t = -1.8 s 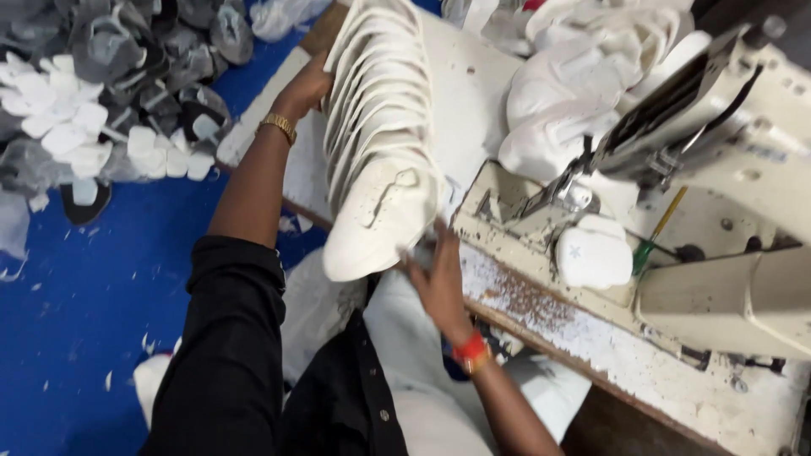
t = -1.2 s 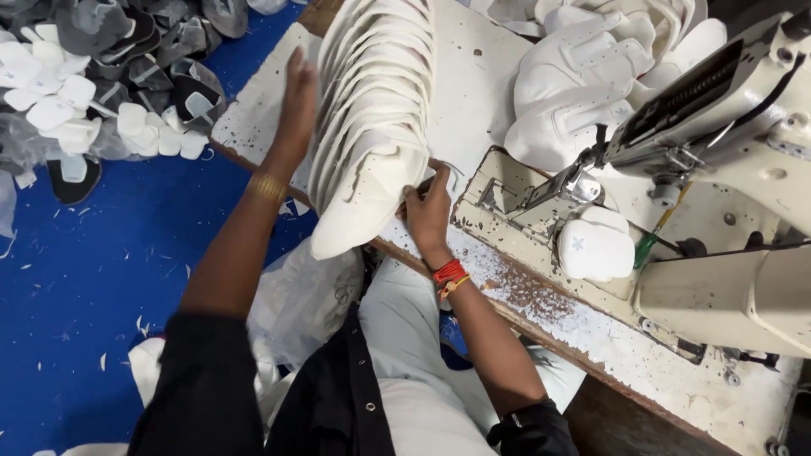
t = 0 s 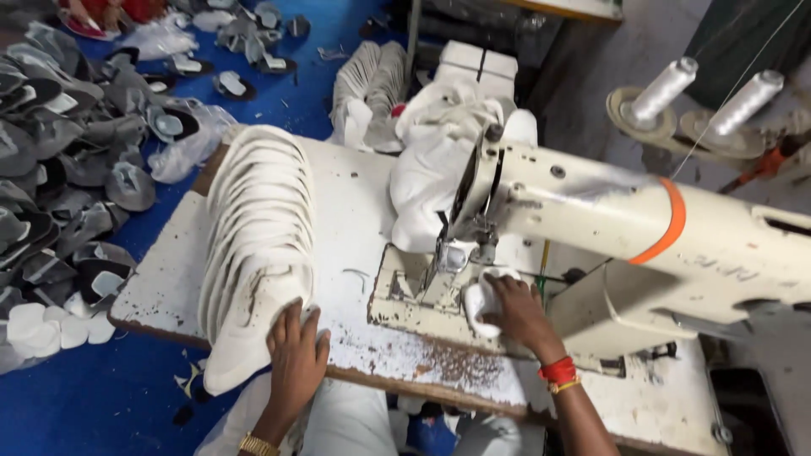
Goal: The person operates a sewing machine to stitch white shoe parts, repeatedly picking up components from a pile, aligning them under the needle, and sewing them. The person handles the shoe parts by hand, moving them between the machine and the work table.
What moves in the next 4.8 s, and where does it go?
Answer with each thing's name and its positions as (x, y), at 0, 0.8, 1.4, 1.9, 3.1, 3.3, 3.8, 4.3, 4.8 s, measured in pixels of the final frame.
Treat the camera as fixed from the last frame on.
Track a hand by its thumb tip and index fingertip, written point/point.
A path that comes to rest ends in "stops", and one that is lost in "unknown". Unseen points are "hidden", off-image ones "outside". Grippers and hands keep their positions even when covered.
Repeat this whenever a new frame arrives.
white shoe upper: (253, 323) (254, 329) (365, 338) (361, 326) (364, 335) (360, 341) (378, 359) stops
white shoe tongue: (484, 308) (468, 403) (467, 386) (478, 374) (471, 375) (472, 378) (516, 377) stops
left hand: (325, 338)/(313, 311) (303, 257)/(286, 239) (366, 277)/(373, 278) (380, 423)/(380, 334) (330, 397)/(337, 336) (318, 358)/(322, 327) (334, 357)/(334, 335) (337, 355)/(343, 335) (336, 351)/(348, 334)
right hand: (479, 321)/(487, 274) (487, 394)/(500, 373) (488, 396)/(500, 363) (495, 399)/(501, 382) (491, 397)/(498, 375) (495, 398)/(507, 370) (538, 401)/(555, 371) (535, 402)/(554, 373) (540, 400)/(562, 372)

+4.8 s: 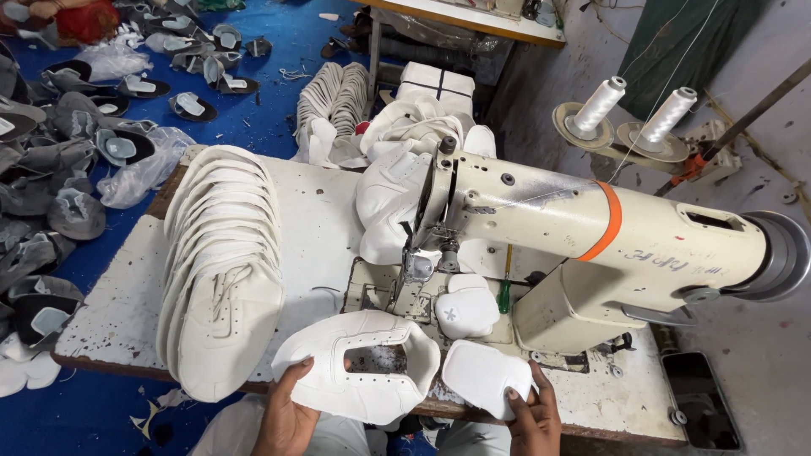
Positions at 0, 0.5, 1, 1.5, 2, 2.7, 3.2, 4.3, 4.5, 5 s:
white shoe upper: (355, 365) (363, 361) (372, 348) (385, 345) (378, 346) (376, 345) (395, 336) (422, 269) stops
white shoe tongue: (487, 377) (486, 362) (470, 351) (425, 349) (409, 350) (402, 349) (426, 345) (446, 255) (442, 255) (438, 255)
metal sewing machine lever: (659, 317) (659, 317) (659, 317) hidden hidden hidden hidden hidden hidden (584, 311)
left hand: (306, 362)/(319, 345) (324, 358)/(337, 342) (342, 346)/(346, 328) (357, 341)/(361, 325) (346, 342)/(352, 329) (348, 344)/(349, 327) (364, 332)/(363, 316) (397, 265)/(389, 253) stops
right hand: (513, 393)/(533, 364) (517, 378)/(531, 346) (499, 360)/(503, 331) (449, 357)/(450, 327) (439, 352)/(437, 326) (426, 357)/(438, 319) (454, 382)/(468, 327) (486, 271)/(490, 237) (579, 292)/(592, 275) (617, 316)/(640, 306)

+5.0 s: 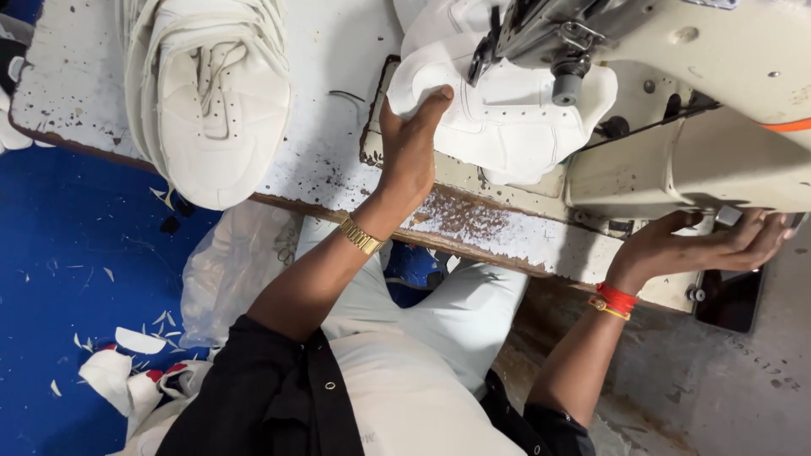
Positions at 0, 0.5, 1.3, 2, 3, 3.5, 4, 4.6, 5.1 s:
white shoe upper: (497, 108) (496, 107) (490, 108) (493, 96) outside (466, 28) (492, 3) outside outside
white shoe upper: (221, 120) (221, 120) (221, 120) (221, 120) (221, 120) (221, 120) (221, 120) (221, 120) (199, 122)
white shoe tongue: (517, 89) (514, 88) (515, 101) (519, 97) outside (502, 26) (510, 16) hidden hidden
white shoe tongue: (532, 171) (532, 171) (532, 171) (532, 171) (532, 171) (532, 171) (532, 171) (532, 171) (499, 137)
metal sewing machine lever: (727, 217) (756, 210) (719, 220) outside outside outside outside outside hidden
left hand: (446, 99)/(439, 80) (448, 77)/(435, 52) (450, 57)/(453, 32) (456, 52)/(462, 31) (435, 2)/outside (433, 112)/(443, 98) (480, 53)/outside (386, 95)/(391, 62) (267, 190)/(247, 132)
right hand: (707, 207)/(757, 206) (713, 227)/(782, 205) (698, 224)/(753, 213) unknown

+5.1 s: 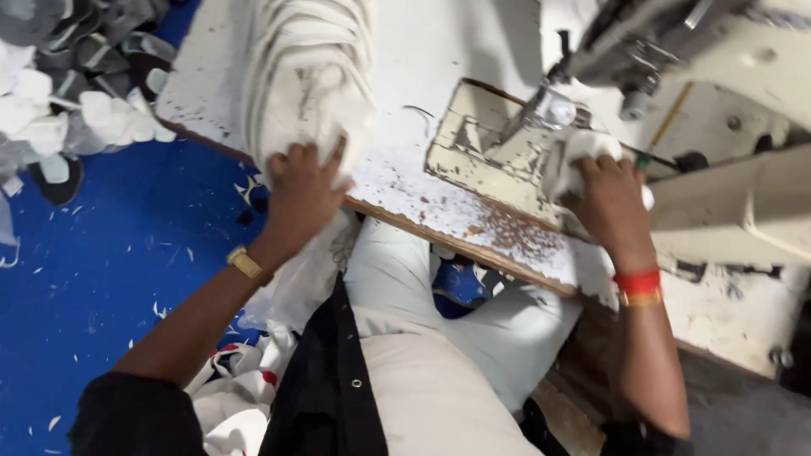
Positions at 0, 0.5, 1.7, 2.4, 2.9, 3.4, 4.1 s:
white shoe upper: (314, 120) (330, 176) (517, 214) (481, 215) (480, 215) (478, 214) (556, 155)
white shoe tongue: (585, 158) (580, 268) (564, 246) (510, 231) (502, 228) (496, 228) (580, 184)
left hand: (352, 188)/(344, 135) (349, 251)/(382, 192) (452, 211)/(454, 187) (444, 208)/(450, 193) (443, 212)/(446, 195) (433, 213)/(433, 193) (507, 167)/(513, 147)
right hand: (561, 203)/(576, 164) (601, 286)/(617, 266) (584, 267)/(598, 235) (543, 248)/(551, 218) (525, 246)/(552, 210) (505, 263)/(541, 207) (582, 227)/(658, 172)

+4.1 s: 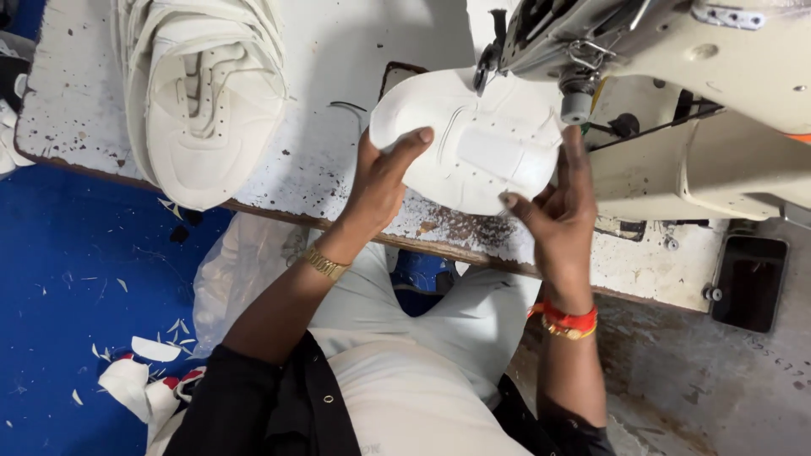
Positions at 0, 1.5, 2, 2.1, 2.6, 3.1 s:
white shoe upper: (466, 139) (489, 105) (492, 103) (488, 103) (499, 106) (497, 106)
white shoe tongue: (504, 157) (506, 81) (512, 81) (510, 86) (521, 96) (524, 92)
metal sewing machine lever: hidden (746, 206) (765, 199) (767, 198) (776, 197) (775, 209)
left hand: (427, 143)/(431, 119) (435, 98)/(427, 78) (441, 89)/(433, 68) (440, 80)/(428, 55) (457, 52)/(466, 32) (457, 57)/(460, 33)
right hand: (515, 196)/(581, 125) (700, 201)/(769, 200) (706, 198)/(802, 206) (710, 198)/(799, 208) (715, 218)/(807, 195) (704, 201)/(770, 194)

